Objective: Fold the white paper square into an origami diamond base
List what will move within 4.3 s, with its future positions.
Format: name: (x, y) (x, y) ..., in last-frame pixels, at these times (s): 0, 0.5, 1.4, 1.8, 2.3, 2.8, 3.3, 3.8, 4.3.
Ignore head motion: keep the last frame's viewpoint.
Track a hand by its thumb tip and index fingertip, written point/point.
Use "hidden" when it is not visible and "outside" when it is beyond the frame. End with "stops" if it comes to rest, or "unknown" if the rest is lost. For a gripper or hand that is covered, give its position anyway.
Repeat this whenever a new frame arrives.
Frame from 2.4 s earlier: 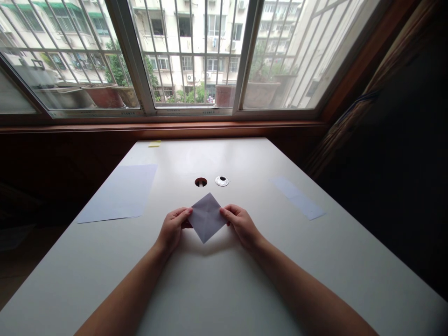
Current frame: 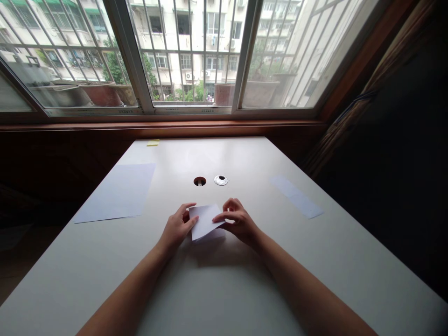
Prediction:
folded white paper square: (205, 221) (207, 224) (209, 226) (212, 231) (212, 233) stops
left hand: (198, 217)/(197, 205) (198, 222)/(202, 223) (201, 248)/(214, 240) (200, 263)/(215, 252) (200, 266)/(214, 260) (202, 264)/(217, 256) (203, 263)/(220, 255) (203, 264)/(222, 258) (201, 265)/(220, 259)
right hand: (216, 225)/(214, 222) (218, 232)/(212, 231) (220, 234)/(217, 235) (220, 239)/(222, 240) (220, 230)/(222, 230) (220, 228)/(221, 230) (219, 226)/(221, 229) (219, 224)/(217, 218) (220, 233)/(216, 220)

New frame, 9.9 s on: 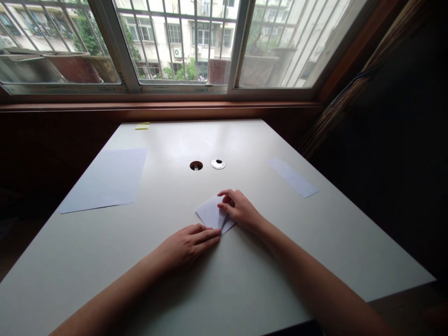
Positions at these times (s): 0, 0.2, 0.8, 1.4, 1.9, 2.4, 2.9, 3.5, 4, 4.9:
right hand: (220, 205)/(218, 198) (223, 214)/(218, 202) (222, 211)/(219, 203) (221, 212)/(216, 205) (221, 210)/(217, 205) (222, 210)/(218, 205) stops

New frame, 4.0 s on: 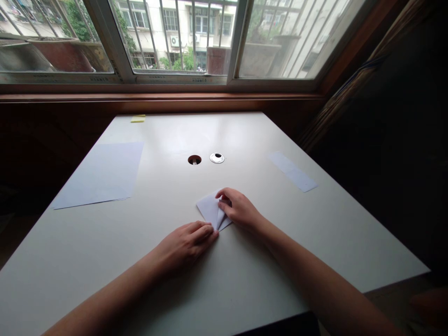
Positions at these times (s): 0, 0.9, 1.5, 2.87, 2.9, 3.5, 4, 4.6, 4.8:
folded white paper square: (213, 212) (211, 209) (211, 208) (207, 206) stops
left hand: (207, 245)/(221, 235) (204, 242)/(221, 227) (206, 244)/(220, 226) (205, 243)/(217, 224) stops
right hand: (222, 204)/(217, 199) (221, 201)/(217, 199) (223, 198)/(219, 196) (221, 211)/(212, 206) (221, 211)/(212, 206) (220, 210)/(211, 206) stops

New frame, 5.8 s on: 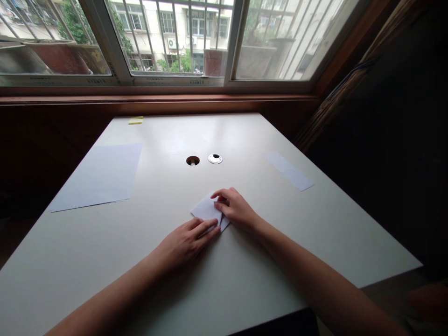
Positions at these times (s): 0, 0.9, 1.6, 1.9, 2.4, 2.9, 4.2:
left hand: (204, 241)/(221, 229) (205, 242)/(223, 237) (207, 243)/(222, 237) (207, 242)/(222, 236) (207, 242)/(221, 236) (207, 244)/(221, 236) (209, 250)/(221, 239)

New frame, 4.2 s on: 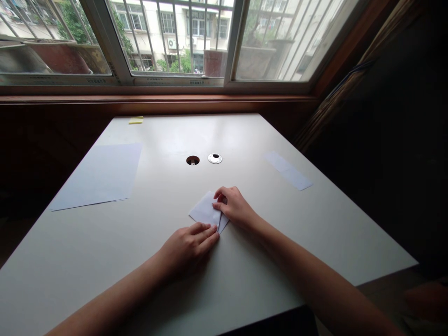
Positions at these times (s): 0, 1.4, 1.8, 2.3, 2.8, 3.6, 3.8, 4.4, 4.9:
left hand: (208, 247)/(219, 237) (208, 246)/(221, 234) (206, 239)/(220, 223) (207, 239)/(220, 222) (206, 239)/(220, 223) (205, 239)/(219, 224) (205, 238)/(218, 223) (204, 230)/(214, 219) (202, 229)/(215, 218)
right hand: (215, 205)/(214, 200) (213, 204)/(215, 202) (213, 205)/(216, 202) (215, 201)/(216, 200) (216, 202)/(218, 203) (214, 201)/(216, 201) (215, 204)/(215, 197) (211, 222)/(215, 219) (211, 227)/(215, 223)

